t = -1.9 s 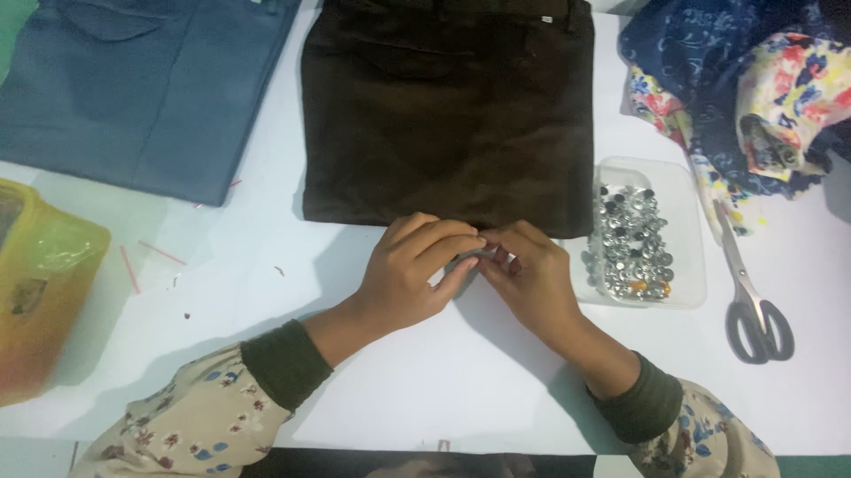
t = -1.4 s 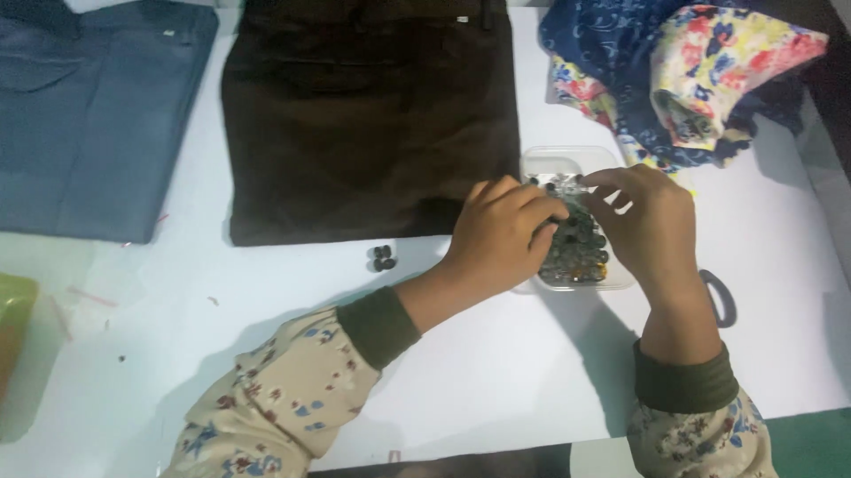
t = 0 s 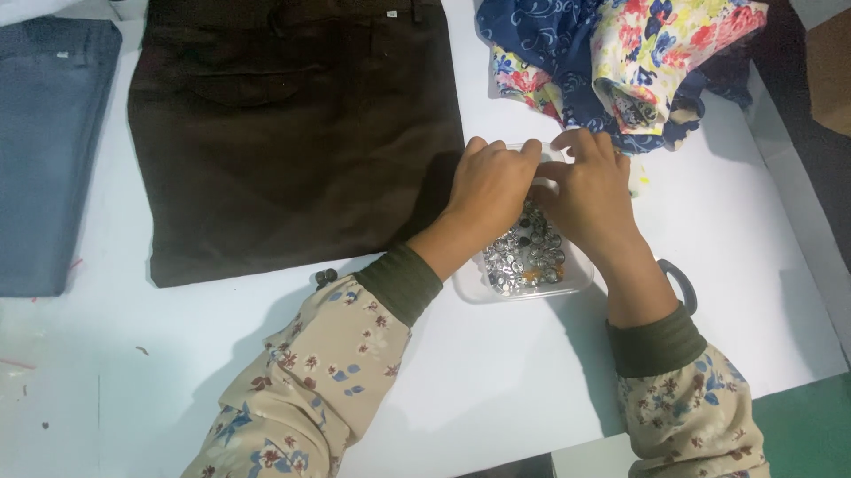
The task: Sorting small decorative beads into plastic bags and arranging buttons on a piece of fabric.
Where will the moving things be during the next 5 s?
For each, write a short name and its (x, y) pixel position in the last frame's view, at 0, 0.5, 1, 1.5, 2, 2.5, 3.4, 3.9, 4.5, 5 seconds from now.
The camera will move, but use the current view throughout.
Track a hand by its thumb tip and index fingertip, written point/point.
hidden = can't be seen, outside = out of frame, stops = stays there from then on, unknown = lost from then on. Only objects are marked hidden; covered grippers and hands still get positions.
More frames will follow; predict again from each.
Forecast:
dark metal-backed button: hidden hidden hidden hidden hidden hidden (489, 222) (320, 315) (320, 326) (317, 323)
dark metal-backed button: hidden hidden hidden hidden hidden hidden (533, 210) (349, 315) (336, 317) (331, 313)
left hand: (517, 176)/(527, 163) (521, 168)/(533, 155) (519, 213)/(530, 216) (526, 234)/(533, 217) (517, 223)/(522, 215) (524, 223)/(530, 208) (479, 217)/(493, 220) (312, 321)/(318, 318) (313, 325)/(311, 326) (317, 336)/(311, 321)
right hand: (540, 193)/(540, 179) (537, 190)/(542, 181) (559, 204)/(562, 192) (564, 207)/(568, 194) (554, 225)/(557, 212) (543, 229)/(549, 221) (542, 205)/(526, 200) (355, 316)/(351, 317) (347, 314)/(342, 309) (342, 317)/(346, 310)

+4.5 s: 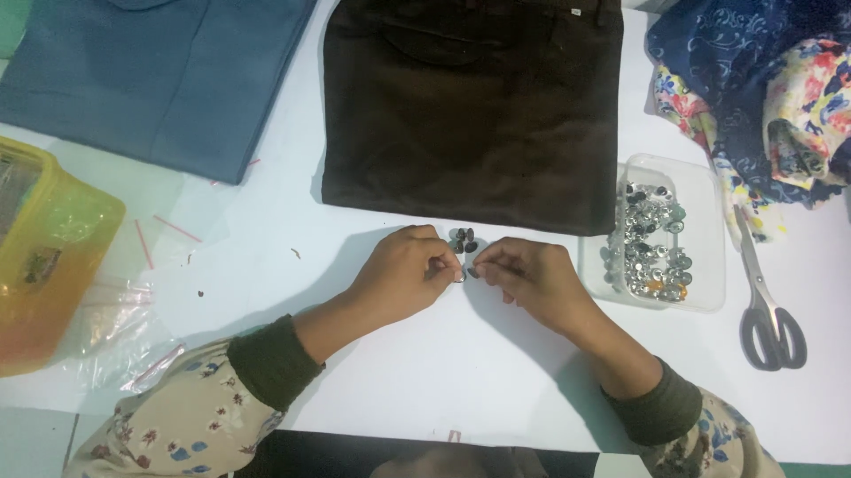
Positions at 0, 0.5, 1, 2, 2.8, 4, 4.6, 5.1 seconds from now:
silver-backed round button: hidden hidden hidden hidden hidden hidden (750, 215) (730, 197)
left hand: (453, 274)/(450, 274) (458, 284)/(455, 269) (452, 266)/(447, 263) (476, 261)/(470, 261) (688, 230)/(687, 231) (675, 227)/(682, 229) (655, 231)/(660, 240) (667, 210)/(657, 214)
right hand: (486, 272)/(480, 267) (483, 274)/(484, 269) (489, 270)/(487, 265) (497, 266)/(500, 261) (725, 232)/(719, 217) (689, 254)/(697, 243) (766, 212)/(756, 211) (726, 205)/(748, 183)

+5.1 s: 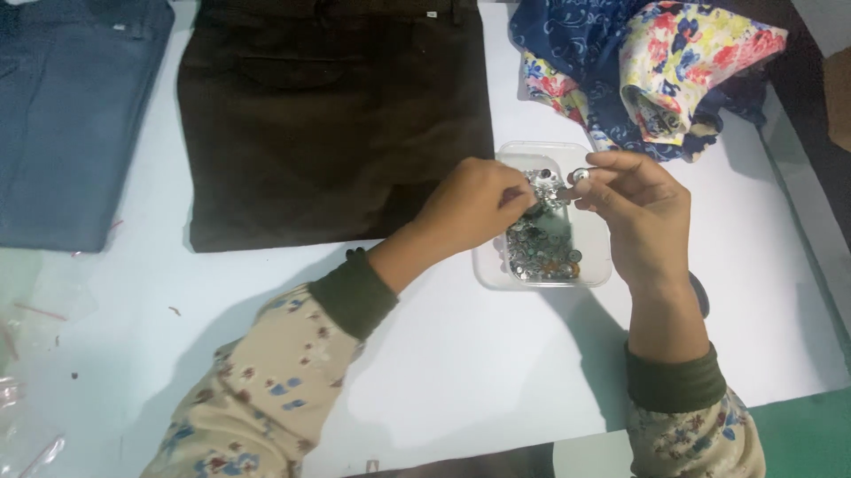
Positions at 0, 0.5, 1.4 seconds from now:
clear plastic tub of buttons: (551, 218) (540, 213) (507, 234)
silver-backed round button: (578, 175) (427, 262) (331, 285)
left hand: (529, 198)/(522, 203) (377, 255)/(382, 248) (322, 295)/(321, 286)
right hand: (576, 185)/(590, 159) (430, 270)/(433, 255) (347, 290)/(335, 299)

